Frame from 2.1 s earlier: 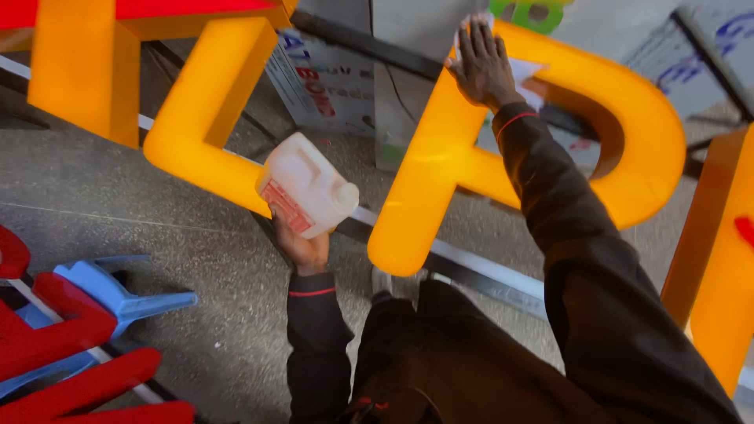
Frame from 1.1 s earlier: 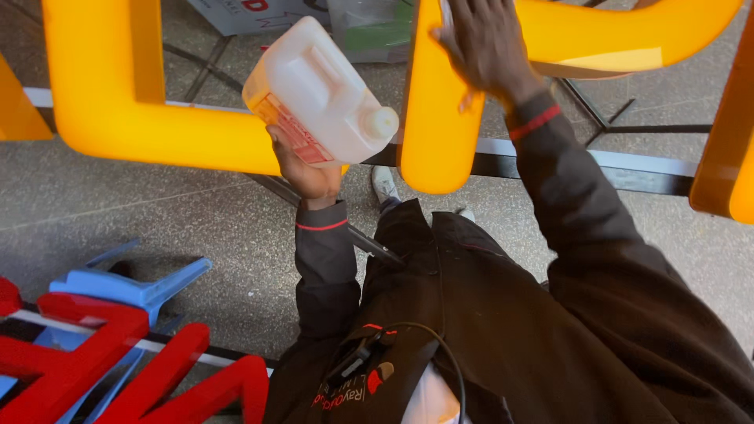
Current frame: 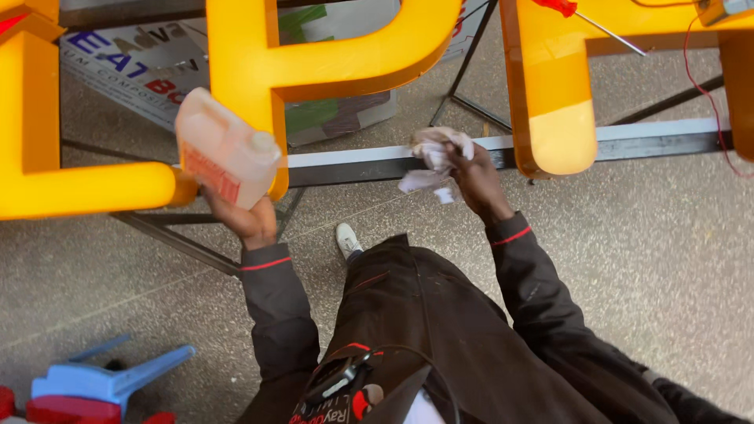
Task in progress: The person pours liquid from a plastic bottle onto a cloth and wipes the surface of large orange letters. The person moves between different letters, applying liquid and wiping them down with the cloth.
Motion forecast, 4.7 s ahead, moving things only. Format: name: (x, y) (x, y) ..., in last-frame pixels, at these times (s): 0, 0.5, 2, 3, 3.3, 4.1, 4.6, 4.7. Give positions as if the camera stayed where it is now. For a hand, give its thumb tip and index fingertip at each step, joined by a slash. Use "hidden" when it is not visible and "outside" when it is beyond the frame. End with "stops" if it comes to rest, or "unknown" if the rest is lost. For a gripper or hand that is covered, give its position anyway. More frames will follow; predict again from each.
translucent plastic bottle with red label: (226, 150) (261, 77) outside outside outside outside outside outside
white cloth: (436, 158) (478, 52) (436, 58) (420, 77) (445, 49) (445, 49) (445, 53) (452, 41)
left hand: (191, 180)/(200, 150) (223, 94)/(239, 71) outside outside outside outside outside outside
right hand: (444, 151)/(439, 145) (467, 65)/(464, 40) (421, 69)/(431, 59) (422, 74)/(420, 76) (428, 52)/(431, 46) (441, 48)/(453, 55) (444, 43)/(447, 61) (454, 30)/(455, 51)

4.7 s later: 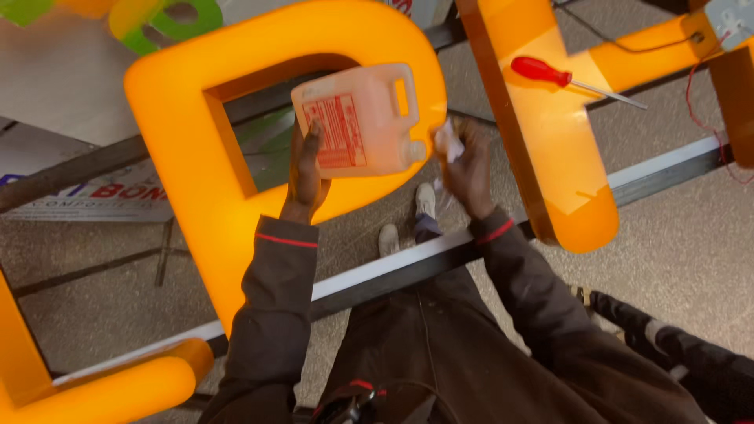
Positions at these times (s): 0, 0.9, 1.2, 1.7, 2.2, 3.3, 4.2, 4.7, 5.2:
translucent plastic bottle with red label: (356, 122) (352, 119) (356, 122) (356, 115) (307, 92) (247, 85) (274, 86) (297, 101) (490, 154)
white cloth: (448, 144) (431, 161) (443, 139) (433, 153) (448, 120) (391, 27) (447, 98) (589, 147) (570, 170)
left hand: (330, 140)/(319, 100) (328, 141)/(318, 95) (326, 147)/(315, 97) (321, 129)/(314, 83) (258, 111)/(293, 90) (203, 121)/(233, 93) (230, 112)/(265, 90) (251, 117)/(270, 87) (450, 166)/(452, 132)
right hand: (449, 134)/(452, 151) (428, 167)/(440, 158) (432, 138)/(450, 149) (426, 151)/(440, 161) (431, 103)/(447, 117) (352, 71)/(364, 13) (453, 137)/(443, 110) (585, 201)/(601, 157) (612, 131)/(608, 116)

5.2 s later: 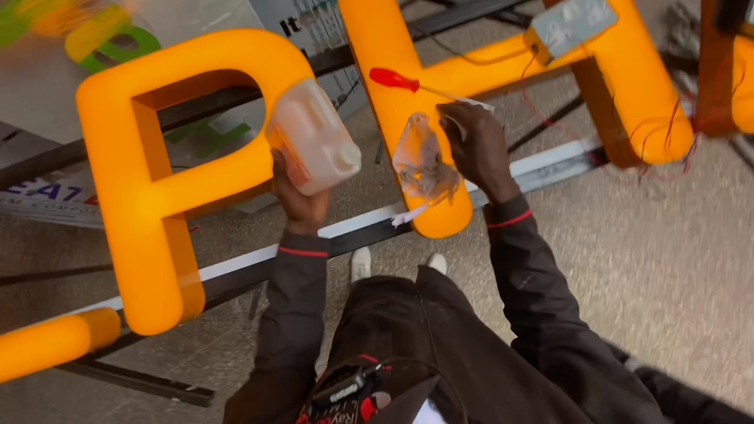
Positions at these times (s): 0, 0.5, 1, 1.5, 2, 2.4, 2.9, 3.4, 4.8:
translucent plastic bottle with red label: (312, 137) (263, 215) (67, 221) (22, 207) (53, 203) (58, 201) (39, 209) (118, 212) (334, 171)
red-handled screwdriver: (422, 87) (411, 74) (210, 115) (107, 128) (110, 117) (105, 116) (113, 118) stops
left hand: (262, 140)/(280, 119) (227, 245)/(244, 216) (36, 271)/(66, 232) outside/(23, 218) (6, 241)/(48, 216) (11, 238)/(49, 215) (20, 238)/(45, 213) (101, 233)/(91, 201) (300, 188)/(310, 163)
right hand: (439, 125)/(436, 114) (424, 86)/(422, 80) (248, 143)/(219, 124) (104, 158)/(76, 130) (82, 151)/(72, 125) (70, 148)/(70, 119) (185, 107)/(182, 86) (369, 166)/(365, 146) unknown

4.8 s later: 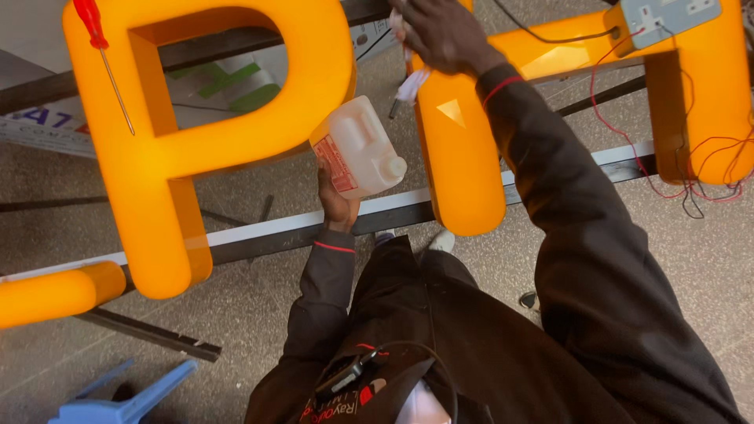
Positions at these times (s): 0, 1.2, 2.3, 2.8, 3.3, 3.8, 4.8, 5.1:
translucent plastic bottle with red label: (357, 148) (376, 217) (360, 189) (355, 185) (353, 191) (355, 187) (361, 180) (363, 185)
white cloth: hidden (573, 201) (479, 36) (461, 150) (446, 98) (455, 160) (451, 158) (459, 207)
left hand: (320, 166)/(331, 134) (349, 244)/(358, 214) (331, 211)/(339, 177) (324, 208)/(338, 172) (325, 215)/(339, 179) (328, 209)/(343, 170) (333, 209)/(341, 175) (333, 205)/(341, 172)

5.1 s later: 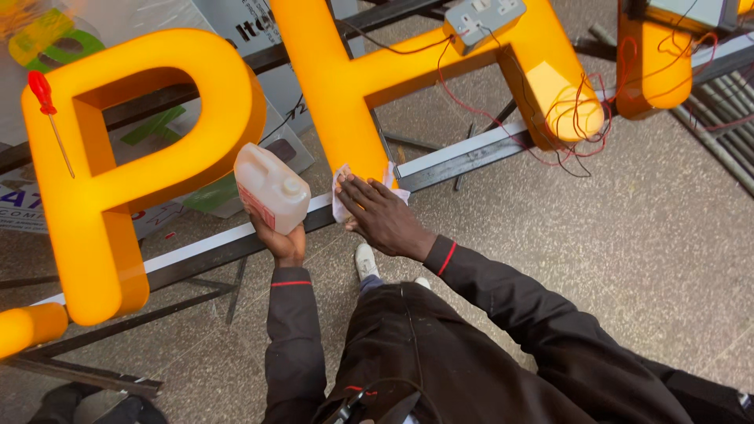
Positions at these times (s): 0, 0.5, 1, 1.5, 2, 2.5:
translucent plastic bottle with red label: (271, 188) (272, 189) (195, 28) outside outside outside
white cloth: (359, 196) (318, 104) (333, 121) (293, 54) outside (293, 45)
left hand: (240, 206)/(252, 181) (241, 207)/(255, 182) (158, 54)/(181, 32) outside outside outside
right hand: (344, 229)/(336, 194) (288, 129)/(287, 87) (323, 149)/(321, 108) (277, 84)/(268, 46) outside (266, 82)/(266, 36)

